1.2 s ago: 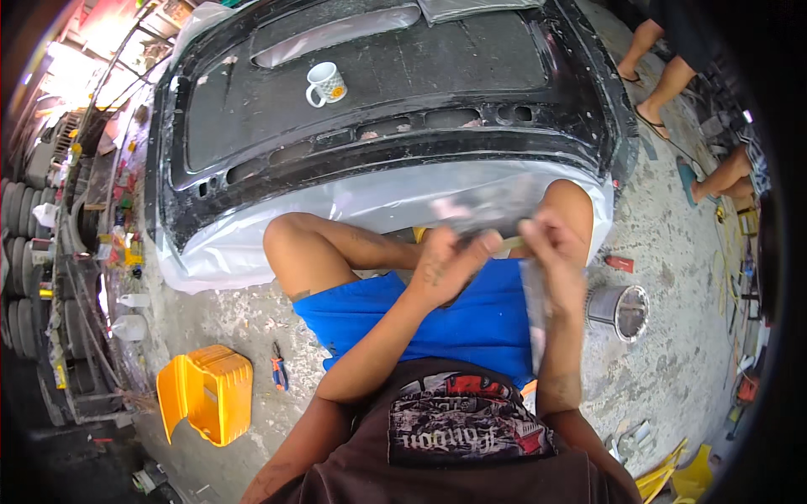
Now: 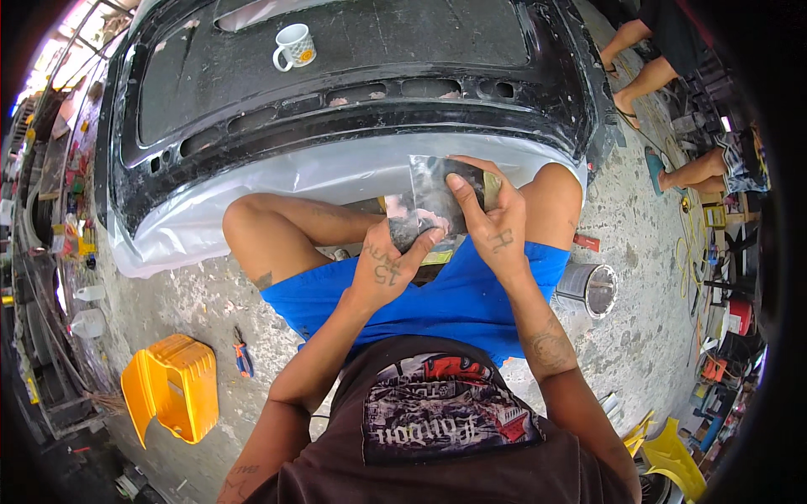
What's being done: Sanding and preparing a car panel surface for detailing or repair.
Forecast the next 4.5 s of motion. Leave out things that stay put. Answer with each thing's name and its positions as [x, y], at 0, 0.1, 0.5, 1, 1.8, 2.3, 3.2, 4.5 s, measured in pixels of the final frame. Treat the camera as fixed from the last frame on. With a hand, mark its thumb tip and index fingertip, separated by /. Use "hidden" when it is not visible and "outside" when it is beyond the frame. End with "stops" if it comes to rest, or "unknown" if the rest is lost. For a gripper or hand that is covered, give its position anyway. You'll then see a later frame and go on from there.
metal putty spreader with pink filler on its edge: [449, 190] [439, 193] [424, 204] [431, 201] [485, 196] [515, 219] [513, 210] [517, 216]
metal putty spreader with yellow-green grip: [414, 228] [415, 231] [414, 245] [406, 239] [376, 242] [464, 270] [473, 246] [474, 228]
left hand: [440, 233]/[435, 223] [436, 237]/[432, 229] [432, 244]/[427, 237] [427, 238]/[420, 229] [392, 245]/[395, 235] [468, 267]/[472, 255] [478, 237]/[476, 228] [480, 218]/[479, 209]
right hand: [453, 177]/[453, 160] [445, 181]/[444, 164] [429, 191]/[426, 177] [436, 189]/[433, 173] [485, 187]/[485, 169] [545, 225]/[523, 195] [543, 217]/[513, 188] [533, 218]/[505, 191]

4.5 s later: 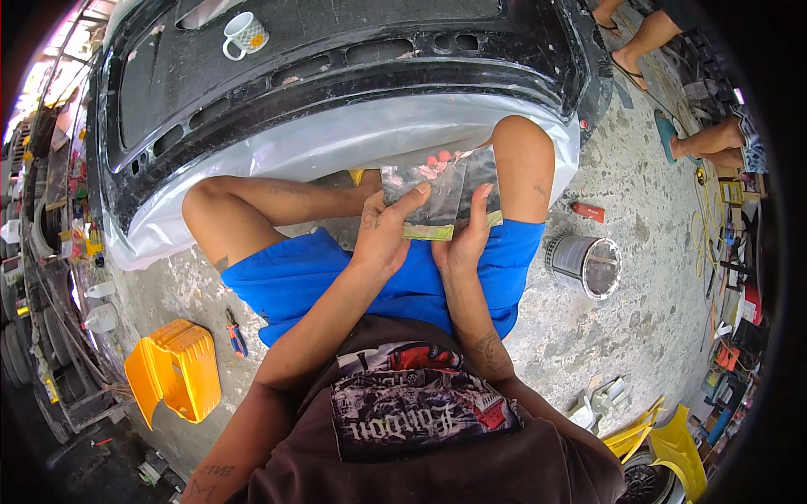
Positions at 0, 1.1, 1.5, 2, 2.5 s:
metal putty spreader with pink filler on its edge: [475, 184] [396, 181] [418, 229] [425, 226] [419, 205]
metal putty spreader with yellow-green grip: [421, 200] [466, 195] [472, 195] [479, 195] [486, 198]
left hand: [426, 189]/[430, 179] [398, 174]/[408, 160] [416, 220]/[424, 211] [425, 216]/[428, 206] [420, 193]/[423, 183]
right hand: [493, 186]/[461, 156] [472, 196]/[462, 163] [508, 201]/[477, 155] [519, 202]/[474, 155] [519, 204]/[476, 159]

